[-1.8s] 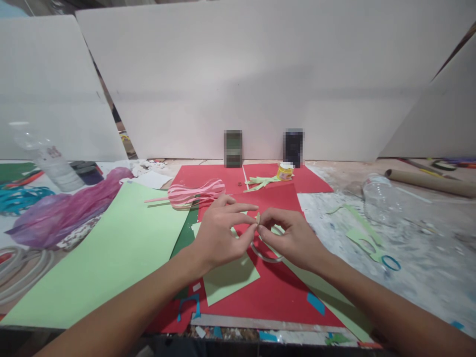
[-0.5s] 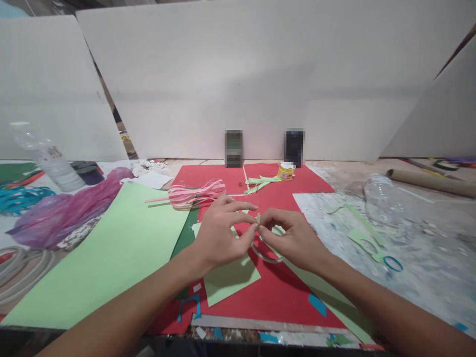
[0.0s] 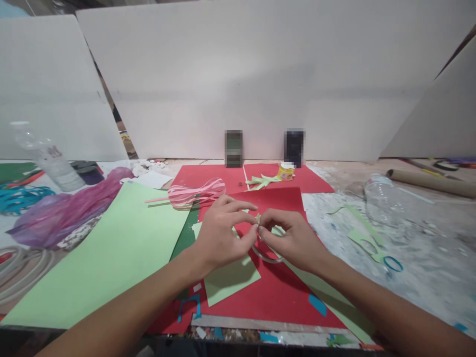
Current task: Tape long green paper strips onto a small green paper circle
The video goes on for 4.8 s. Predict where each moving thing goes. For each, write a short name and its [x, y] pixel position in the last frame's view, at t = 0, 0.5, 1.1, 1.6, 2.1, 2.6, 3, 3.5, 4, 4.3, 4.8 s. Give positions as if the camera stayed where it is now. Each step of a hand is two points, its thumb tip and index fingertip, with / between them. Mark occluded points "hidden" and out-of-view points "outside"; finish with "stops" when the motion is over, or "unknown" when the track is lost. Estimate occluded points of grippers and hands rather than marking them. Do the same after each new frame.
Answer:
small green paper circle: [258, 219] [256, 217] [259, 216] [253, 240] [243, 225] [242, 227] [242, 227] [242, 223] [243, 198] [248, 203] [245, 204]
long green paper strip: hidden hidden hidden hidden hidden hidden [261, 170] [266, 139] [259, 257] [255, 252] [258, 249]
left hand: [254, 225]/[259, 227] [246, 215]/[248, 219] [256, 209]/[258, 222] [256, 230]/[251, 241] [244, 213]/[239, 226] [245, 215]/[237, 227] [245, 216]/[238, 227] [244, 210]/[238, 222] [236, 188]/[236, 205] [240, 193]/[240, 209] [240, 193]/[241, 204]
right hand: [263, 230]/[262, 237] [260, 224]/[264, 227] [264, 222]/[269, 222] [262, 244]/[264, 242] [275, 179]/[271, 176] [260, 176]/[261, 181] [263, 170]/[261, 171] [266, 141]/[266, 145] [241, 219]/[248, 223] [242, 221]/[250, 228] [246, 216]/[251, 229]

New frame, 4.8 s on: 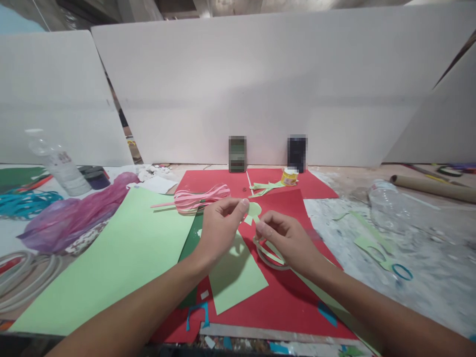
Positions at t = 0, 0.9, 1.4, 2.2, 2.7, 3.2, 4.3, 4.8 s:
small green paper circle: [254, 210] [260, 209] [258, 207] [263, 211] [261, 214] [261, 211] [259, 223] [258, 221]
long green paper strip: [269, 255] [267, 253] [265, 251] [266, 250] [264, 250] [262, 249] [243, 271] [242, 272]
long green paper strip: hidden hidden hidden hidden hidden hidden [259, 185] [270, 162]
left hand: [250, 199]/[251, 210] [254, 208]/[256, 216] [255, 209]/[253, 206] [260, 215]/[258, 213] [261, 215]/[257, 212] [260, 215]/[257, 205] [262, 229]/[252, 237] [260, 226]/[251, 233]
right hand: [256, 223]/[260, 235] [255, 224]/[263, 233] [255, 224]/[259, 232] [256, 220]/[259, 228] [255, 225]/[261, 232] [262, 219]/[266, 226] [269, 185]/[267, 186] [266, 160]/[269, 165]

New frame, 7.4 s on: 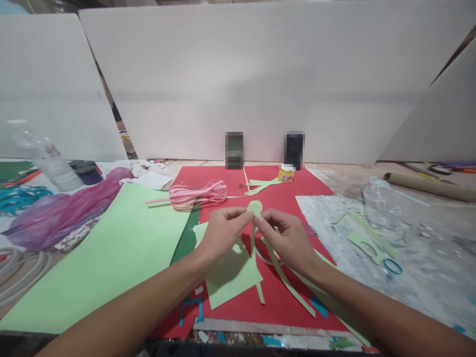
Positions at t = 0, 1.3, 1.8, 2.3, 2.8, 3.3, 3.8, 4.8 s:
small green paper circle: [254, 208] [256, 210] [255, 210] [255, 210] [249, 208] [246, 206] [247, 207] [243, 190]
long green paper strip: [254, 258] [254, 261] [254, 262] [255, 261] [247, 224] [245, 218] [245, 226] [238, 238]
long green paper strip: [280, 271] [279, 273] [280, 274] [283, 276] [260, 242] [254, 221] [262, 250] [248, 250]
left hand: [256, 211]/[255, 225] [257, 214]/[258, 226] [258, 217]/[261, 224] [259, 214]/[257, 227] [255, 208]/[242, 220] [251, 204]/[244, 217] [253, 208]/[242, 218] [249, 197]/[243, 204]
right hand: [256, 218]/[259, 233] [255, 219]/[262, 234] [256, 218]/[262, 234] [254, 223]/[259, 239] [303, 160]/[308, 157] [294, 161]/[300, 161] [279, 164]/[276, 164] [274, 179]/[273, 178]

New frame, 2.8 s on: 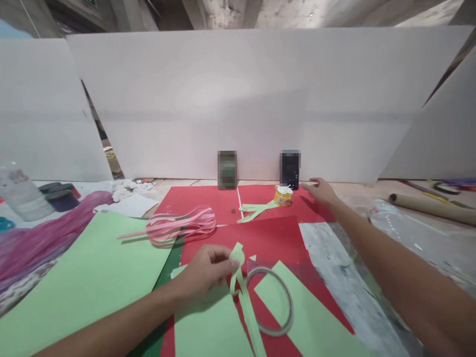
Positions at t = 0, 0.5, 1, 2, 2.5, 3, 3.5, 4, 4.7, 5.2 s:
small green paper circle: [237, 258] [234, 253] [234, 257] [226, 243] [238, 256] [240, 263] [242, 267] [246, 265] [247, 264] [248, 268]
long green paper strip: [234, 284] [231, 273] [231, 286] [216, 322] [216, 332] [216, 343] [217, 346] [218, 352] [218, 352] outside
long green paper strip: [251, 317] [243, 279] [253, 331] [230, 348] [229, 350] outside outside outside outside outside
long green paper strip: hidden hidden [269, 206] [262, 230] [267, 332] [265, 332] [266, 336] [268, 344] [269, 351] [269, 354]
left hand: [244, 261]/[229, 274] [239, 254]/[232, 267] [241, 259]/[229, 272] [233, 255]/[226, 262] [243, 266]/[240, 271] [244, 273]/[239, 292] [243, 278]/[227, 302] [246, 279]/[244, 310] [247, 278]/[252, 303] [252, 285]/[255, 298]
right hand: [301, 184]/[306, 180] [292, 183]/[298, 182] [274, 191]/[271, 190] [263, 237]/[264, 229] [241, 277]/[245, 280] [242, 278]/[249, 287] [243, 278]/[255, 293] [244, 274]/[254, 290] [245, 275]/[248, 290] [245, 277]/[252, 295]

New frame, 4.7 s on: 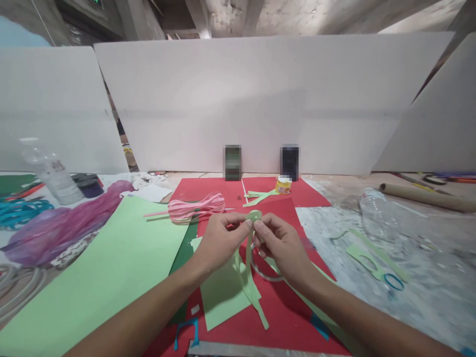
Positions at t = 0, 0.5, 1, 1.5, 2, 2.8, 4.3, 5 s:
small green paper circle: [255, 215] [256, 218] [226, 193] [214, 190] [235, 206] [242, 210] [239, 212] [238, 214]
long green paper strip: [238, 262] [237, 265] [223, 253] [206, 245] [213, 254] [223, 256] [218, 263] [216, 264]
long green paper strip: [250, 276] [250, 276] [227, 263] [216, 248] [229, 245] [238, 266] [240, 278] [232, 278]
long green paper strip: [270, 261] [270, 262] [241, 235] [246, 247] [252, 257] [258, 264] [249, 266] [253, 269]
left hand: [256, 221]/[259, 237] [259, 224]/[261, 235] [231, 196]/[232, 209] [222, 196]/[219, 204] [240, 212]/[238, 222] [244, 217]/[245, 214] [241, 218]/[245, 224] [239, 218]/[242, 227]
right hand: [254, 221]/[256, 234] [254, 222]/[258, 237] [236, 259]/[239, 281] outside [249, 219]/[249, 221] [242, 218]/[248, 227] [239, 224]/[249, 234] [239, 228]/[246, 235]

